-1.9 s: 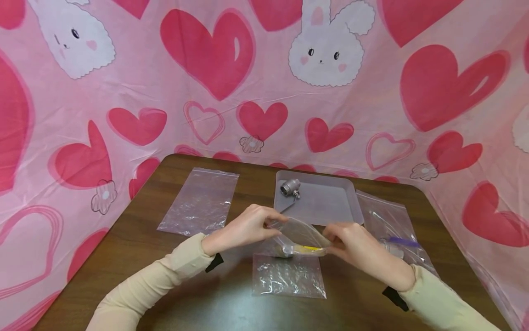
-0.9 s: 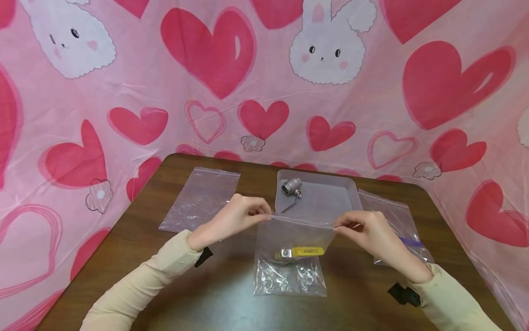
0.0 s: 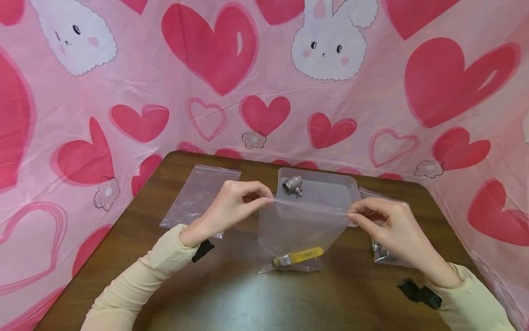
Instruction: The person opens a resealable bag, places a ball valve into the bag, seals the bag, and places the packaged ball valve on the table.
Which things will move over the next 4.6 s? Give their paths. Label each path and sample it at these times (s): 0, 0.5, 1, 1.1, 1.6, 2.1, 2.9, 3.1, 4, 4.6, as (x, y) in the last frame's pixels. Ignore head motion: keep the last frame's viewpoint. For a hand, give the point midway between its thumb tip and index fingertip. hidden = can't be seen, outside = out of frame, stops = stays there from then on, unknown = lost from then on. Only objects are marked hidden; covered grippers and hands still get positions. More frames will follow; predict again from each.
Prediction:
left hand: (272, 203) (272, 201) (273, 201) (274, 200) (281, 201) (281, 199) (290, 204) (291, 204) (302, 203) (304, 205)
right hand: (350, 220) (354, 218) (353, 217) (352, 216) (343, 214) (340, 213) (328, 211) (327, 211) (317, 209) (312, 209)

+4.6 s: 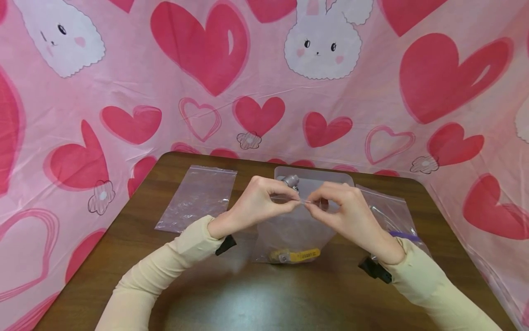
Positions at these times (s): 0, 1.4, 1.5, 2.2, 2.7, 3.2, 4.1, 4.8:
left hand: (299, 205) (279, 198) (279, 196) (278, 195) (276, 192) (277, 195) (271, 188) (265, 188)
right hand: (307, 208) (338, 214) (340, 213) (353, 216) (353, 213) (341, 216) (311, 255) (311, 260)

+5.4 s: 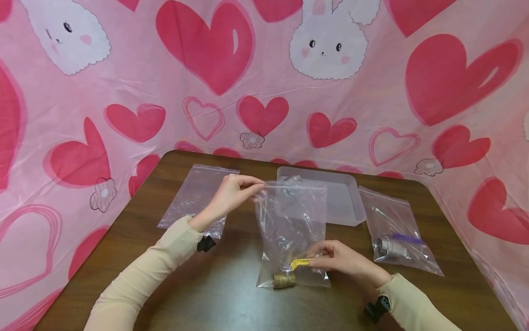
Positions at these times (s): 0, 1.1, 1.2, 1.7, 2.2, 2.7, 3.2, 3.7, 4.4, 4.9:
clear zip bag containing brass valve: (292, 234) (292, 233) (292, 233) (297, 235) (303, 238) (318, 246) (338, 259) (353, 267) (354, 268) hidden
brass ball valve with yellow handle: (289, 275) (293, 270) (293, 270) (297, 273) (301, 275) (317, 283) (342, 297) (359, 308) (359, 305) hidden
left hand: (265, 188) (264, 186) (264, 187) (265, 195) (264, 214) (266, 228) (267, 230) stops
right hand: (310, 264) (312, 262) (313, 262) (319, 264) (325, 262) (342, 273) (365, 287) (384, 297) (389, 300) unknown

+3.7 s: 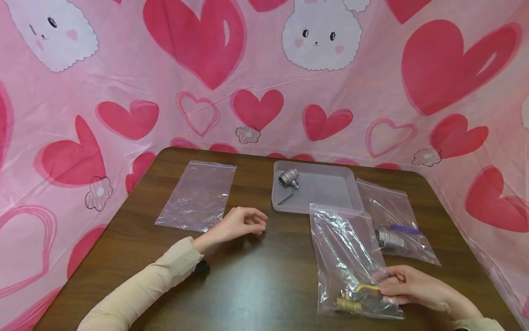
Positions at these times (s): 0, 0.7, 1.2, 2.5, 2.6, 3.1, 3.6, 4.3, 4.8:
brass ball valve with yellow handle: (353, 302) (352, 298) hidden (338, 289) stops
left hand: (265, 227) (264, 227) (265, 227) (241, 197) (236, 193) (211, 178) (196, 170) (188, 167) (189, 165)

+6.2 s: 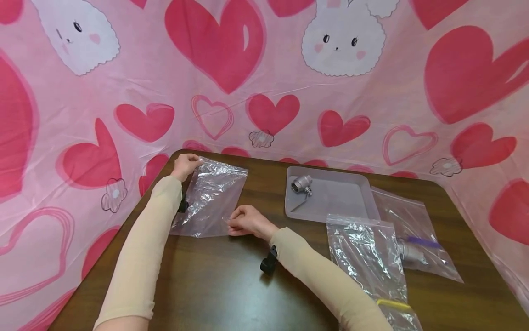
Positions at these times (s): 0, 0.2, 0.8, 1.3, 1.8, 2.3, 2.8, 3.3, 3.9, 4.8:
empty clear zip bag: (210, 199) (212, 199) (233, 205) (250, 210) (262, 222) (276, 233) (283, 239) (285, 248) (293, 252) (295, 256)
left hand: (199, 162) (200, 161) (212, 161) (227, 163) (240, 171) (251, 180) (263, 193) (264, 200) (268, 207) (271, 208)
right hand: (227, 224) (233, 227) (259, 238) (279, 249) (291, 247) (306, 234) (314, 233) (318, 236) (325, 229) (330, 226)

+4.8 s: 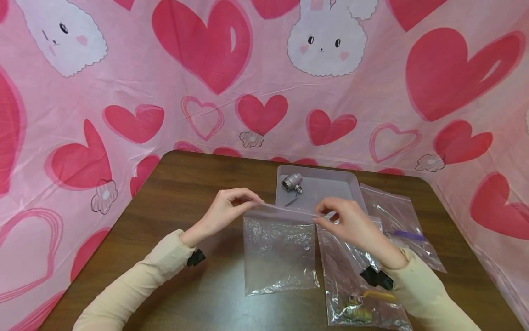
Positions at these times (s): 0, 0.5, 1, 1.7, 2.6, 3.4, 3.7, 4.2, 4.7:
empty clear zip bag: (281, 249) (283, 252) (282, 254) (282, 263) (282, 271) (281, 273) (280, 271) stops
left hand: (259, 205) (263, 206) (264, 209) (268, 217) (283, 226) (282, 229) (280, 224) (281, 227) (282, 230)
right hand: (316, 221) (305, 223) (301, 227) (301, 226) (294, 226) stops

